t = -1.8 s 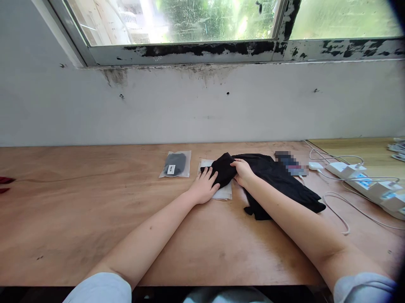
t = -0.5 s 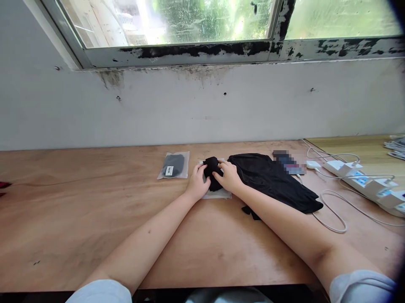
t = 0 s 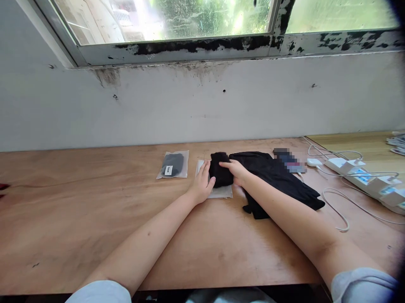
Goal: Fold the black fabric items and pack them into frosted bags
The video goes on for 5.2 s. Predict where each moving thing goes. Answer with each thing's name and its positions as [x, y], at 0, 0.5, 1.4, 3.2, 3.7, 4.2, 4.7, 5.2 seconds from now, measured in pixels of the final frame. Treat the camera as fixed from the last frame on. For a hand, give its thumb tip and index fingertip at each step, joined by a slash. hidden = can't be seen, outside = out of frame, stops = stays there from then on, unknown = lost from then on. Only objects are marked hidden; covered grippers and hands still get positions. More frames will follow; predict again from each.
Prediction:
black fabric item: [220, 169] [232, 162] [229, 166] [223, 190] [220, 185] [214, 184] [212, 186] [207, 186]
frosted plastic bag: [217, 190] [212, 178] [205, 179] [206, 169] [202, 171] [211, 183] [209, 185] [207, 184]
left hand: [213, 178]/[212, 163] [223, 184]/[215, 183] [219, 184]/[216, 182] [216, 177]/[218, 179] [213, 176]/[215, 177] [217, 176]/[217, 172] [216, 176]/[211, 167] [208, 170]/[206, 167]
right hand: [219, 164]/[219, 161] [232, 157]/[231, 156] [228, 162]/[228, 160] [215, 178]/[217, 176] [213, 180]/[211, 175] unknown

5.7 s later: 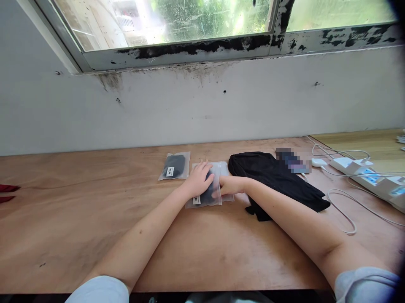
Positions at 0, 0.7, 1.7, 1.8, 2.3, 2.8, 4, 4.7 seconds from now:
black fabric item: [208, 189] [209, 198] [210, 198] [211, 198] [211, 198] [210, 199] [194, 150] [193, 155]
frosted plastic bag: [206, 188] [208, 194] [208, 194] [208, 195] [207, 195] [207, 195] [192, 147] [192, 155]
left hand: [213, 176]/[213, 166] [218, 186]/[217, 174] [214, 181]/[214, 174] [213, 181]/[214, 174] [214, 181]/[213, 174] [214, 182]/[213, 174] [192, 145]/[192, 145] [199, 165]/[195, 156]
right hand: [214, 196]/[215, 197] [220, 175]/[220, 174] [218, 186]/[215, 179] [219, 188]/[213, 171] [220, 198]/[210, 171] [222, 203]/[210, 172] [217, 168]/[217, 169] [216, 173]/[217, 177]

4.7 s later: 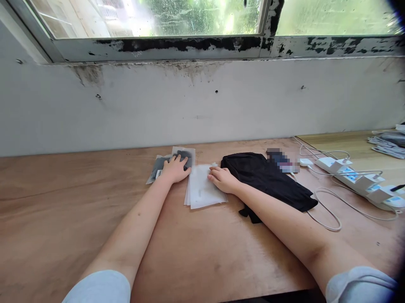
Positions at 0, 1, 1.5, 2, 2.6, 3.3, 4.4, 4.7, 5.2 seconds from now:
black fabric item: [265, 179] [265, 179] [265, 179] [265, 179] [265, 179] [265, 179] [265, 179] [265, 179] [256, 188]
frosted plastic bag: [206, 187] [206, 187] [206, 188] [213, 196] [214, 199] [216, 201] [215, 199] [212, 197] [216, 194]
stack of frosted bags: [202, 189] [202, 189] [202, 189] [196, 202] [196, 204] [198, 206] [210, 202] [211, 200] [217, 198]
left hand: [191, 168]/[186, 158] [187, 166]/[184, 157] [195, 169]/[195, 162] [211, 181]/[209, 176] [210, 180]/[208, 174] [207, 175]/[207, 173] [206, 174]/[206, 177] [206, 175]/[207, 173] [232, 199]/[226, 183]
right hand: [209, 176]/[210, 180] [209, 183]/[209, 180] [209, 182]/[209, 180] [214, 174]/[213, 174] [214, 175]/[214, 176] [214, 173]/[217, 179] [219, 175]/[219, 171] [218, 172]/[219, 168] [232, 181]/[242, 179]

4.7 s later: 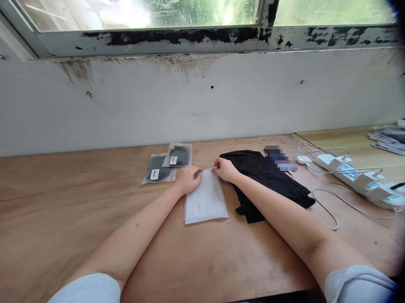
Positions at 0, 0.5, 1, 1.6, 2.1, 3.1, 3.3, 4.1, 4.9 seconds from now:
black fabric item: [263, 177] [253, 187] [253, 189] [243, 195] [231, 190] [223, 180] [209, 188] [210, 189] [218, 182]
frosted plastic bag: [206, 197] [208, 195] [200, 211] stops
stack of frosted bags: [204, 200] [209, 199] [199, 224] stops
left hand: [201, 174]/[203, 172] [228, 199]/[222, 182] [225, 193]/[222, 182] [232, 202]/[228, 183] [212, 208]/[214, 205] [261, 222]/[247, 211] [220, 204]/[208, 212] [211, 202]/[210, 186] [208, 201]/[210, 183]
right hand: [214, 170]/[215, 167] [228, 180]/[239, 178] [229, 169]/[236, 167] [214, 155]/[220, 156] [234, 166]/[238, 158] [228, 158]/[230, 153] [217, 153]/[216, 147] [213, 161]/[214, 160] [226, 155]/[224, 153]

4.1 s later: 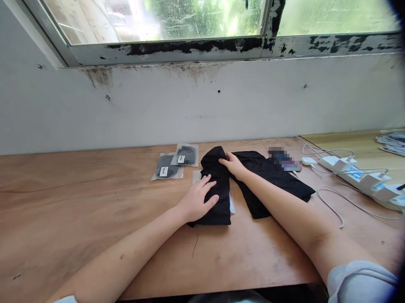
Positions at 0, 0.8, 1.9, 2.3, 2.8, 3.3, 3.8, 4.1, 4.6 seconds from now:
black fabric item: [216, 186] [223, 180] [222, 183] [222, 183] [219, 181] [210, 183] [215, 186] [226, 170] [233, 169]
frosted plastic bag: [197, 178] [197, 178] [197, 178] [197, 178] [197, 178] [197, 178] [197, 178] [213, 193] [212, 190]
left hand: [217, 197]/[216, 183] [214, 196]/[216, 179] [214, 200]/[219, 184] [209, 195]/[217, 188] [216, 201]/[220, 187] [205, 184]/[208, 175] [205, 187]/[204, 174] [210, 193]/[206, 174] [202, 190]/[210, 187]
right hand: [219, 160]/[220, 159] [231, 154]/[229, 153] [226, 174]/[221, 173] [227, 174]/[228, 172] [220, 172]/[215, 169] [210, 210]/[203, 187] [211, 191]/[216, 183] [227, 173]/[221, 168] [232, 166]/[225, 165]

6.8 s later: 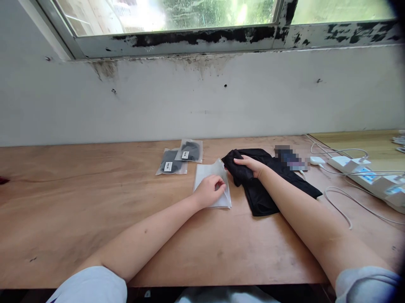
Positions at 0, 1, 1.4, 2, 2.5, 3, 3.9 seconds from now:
black fabric item: [237, 167] [230, 181] [227, 187] [215, 181] [229, 187] [215, 184] [213, 188]
frosted plastic bag: [212, 183] [209, 182] [209, 183] [208, 184] [210, 190] stops
left hand: [225, 185]/[224, 187] [219, 190]/[226, 182] [220, 191]/[226, 195] [225, 191]/[226, 195] [223, 191]/[225, 194] [222, 188]/[216, 167] [219, 187]/[213, 172]

